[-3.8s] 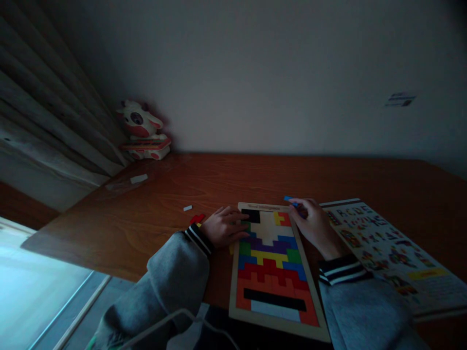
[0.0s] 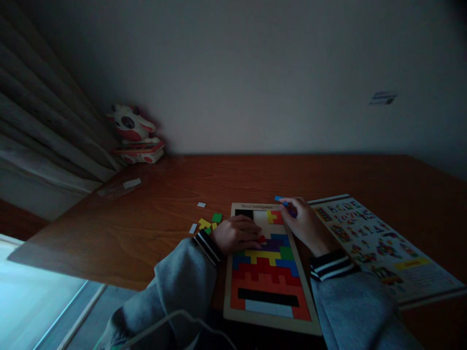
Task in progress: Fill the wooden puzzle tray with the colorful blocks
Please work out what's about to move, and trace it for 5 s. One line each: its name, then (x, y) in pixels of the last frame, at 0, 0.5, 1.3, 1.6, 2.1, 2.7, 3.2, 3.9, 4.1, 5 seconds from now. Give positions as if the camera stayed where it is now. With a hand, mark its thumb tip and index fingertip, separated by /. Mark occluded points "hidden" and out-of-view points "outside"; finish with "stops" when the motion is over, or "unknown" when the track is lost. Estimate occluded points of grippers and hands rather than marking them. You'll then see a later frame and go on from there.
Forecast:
green square block: (207, 230) (207, 230) (207, 230) (207, 230) (202, 239) (206, 243) (219, 235) (246, 229) stops
left hand: (260, 249)/(262, 242) (256, 249)/(262, 239) (231, 224)/(236, 218) (206, 229)/(210, 219) (212, 245)/(211, 233) (214, 247)/(216, 237) (225, 239)/(227, 231) (250, 239)/(252, 232) (249, 242)/(252, 232) (243, 235)/(244, 231)

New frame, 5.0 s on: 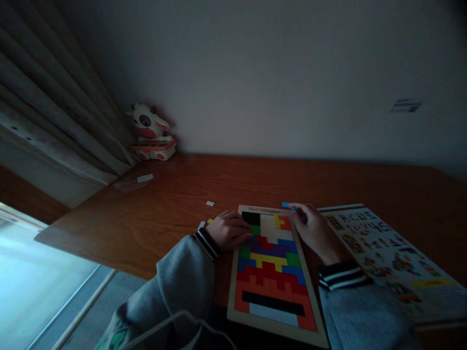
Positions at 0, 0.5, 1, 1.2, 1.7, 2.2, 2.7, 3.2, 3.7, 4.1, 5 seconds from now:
green square block: (224, 217) (224, 217) (225, 218) (225, 215) (231, 212) (268, 218) (264, 217) stops
yellow T-shaped block: (209, 221) (209, 221) (209, 221) (209, 221) (209, 221) (209, 221) (209, 221) (209, 221) (209, 221) (209, 221) (238, 219)
blue block: (287, 206) (288, 207) (286, 207) (286, 207) (287, 206) (286, 205) (270, 220) stops
small white block: (210, 203) (210, 203) (210, 203) (210, 203) (210, 203) (210, 203) (210, 203) (210, 203) hidden hidden (215, 211)
left hand: (251, 236)/(252, 232) (208, 226)/(210, 215) (224, 221)/(229, 217) (224, 217)/(228, 215) (233, 217)/(231, 211) (269, 224)/(269, 222) (264, 222)/(264, 218) (263, 221)/(265, 218) (234, 205)/(239, 202) (210, 211)/(214, 207) (217, 220)/(221, 217)
right hand: (294, 210)/(289, 206) (291, 211)/(289, 204) (290, 212)/(288, 206) (290, 212)/(287, 206) (290, 210)/(289, 204) (292, 209)/(287, 204) (277, 227)/(269, 225) (273, 227)/(267, 225) (297, 214)/(292, 211) (304, 222)/(298, 214) (303, 219)/(299, 216)

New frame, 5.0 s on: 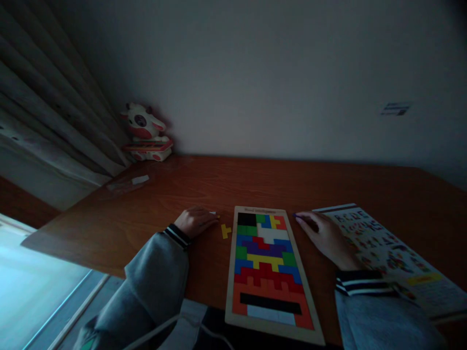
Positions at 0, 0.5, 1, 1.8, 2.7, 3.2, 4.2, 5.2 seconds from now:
yellow T-shaped block: (237, 220) (253, 219) (265, 225) (268, 224) (265, 234) (264, 233) (262, 230) (259, 227)
left hand: (215, 221)/(219, 218) (250, 217)/(252, 211) (260, 225)/(263, 226) (265, 229)/(264, 224) (267, 245)/(264, 235) (266, 240)/(261, 235) (266, 240)/(262, 229) (208, 225)/(213, 220)
right hand: (299, 219)/(296, 216) (295, 219)/(293, 216) (271, 232)/(267, 225) (271, 228)/(268, 227) (279, 222)/(275, 217) (277, 224)/(273, 220) (273, 229)/(265, 226) (294, 217)/(294, 210)

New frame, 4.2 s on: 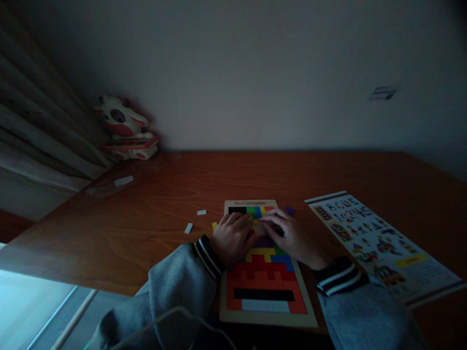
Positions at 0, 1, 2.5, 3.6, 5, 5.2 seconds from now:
yellow T-shaped block: (215, 226) (215, 226) (216, 225) (277, 208) (267, 223) (267, 223)
left hand: (259, 236)/(255, 224) (198, 225)/(203, 219) (214, 230)/(216, 220) (248, 208)/(247, 200) (254, 221)/(255, 213) (253, 216)/(253, 209)
right hand: (266, 224)/(258, 221) (287, 209)/(287, 202) (286, 208)/(284, 205) (280, 210)/(276, 202) (280, 209)/(277, 208) (291, 208)/(287, 204)

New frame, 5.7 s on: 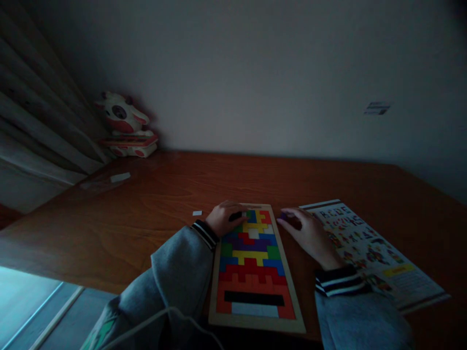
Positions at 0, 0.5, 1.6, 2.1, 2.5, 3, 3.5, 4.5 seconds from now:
purple block: (283, 216) (268, 228) (268, 233) (268, 232) (268, 232) (268, 232) hidden hidden
small white block: (197, 213) (197, 213) (197, 213) (198, 215) (213, 217) (235, 220) (260, 223) (259, 229)
left hand: (247, 219)/(248, 211) (248, 221)/(248, 213) (254, 245)/(254, 234) (212, 214)/(217, 210) (204, 215)/(208, 212) (238, 218)/(238, 213) (258, 227)/(259, 224) (257, 232)/(259, 225)
right hand: (280, 220)/(280, 212) (269, 228)/(267, 227) (277, 220)/(273, 220) (277, 220)/(273, 221) (276, 220)/(272, 221) (274, 222)/(269, 221) (264, 229)/(262, 226) (264, 230)/(260, 229)

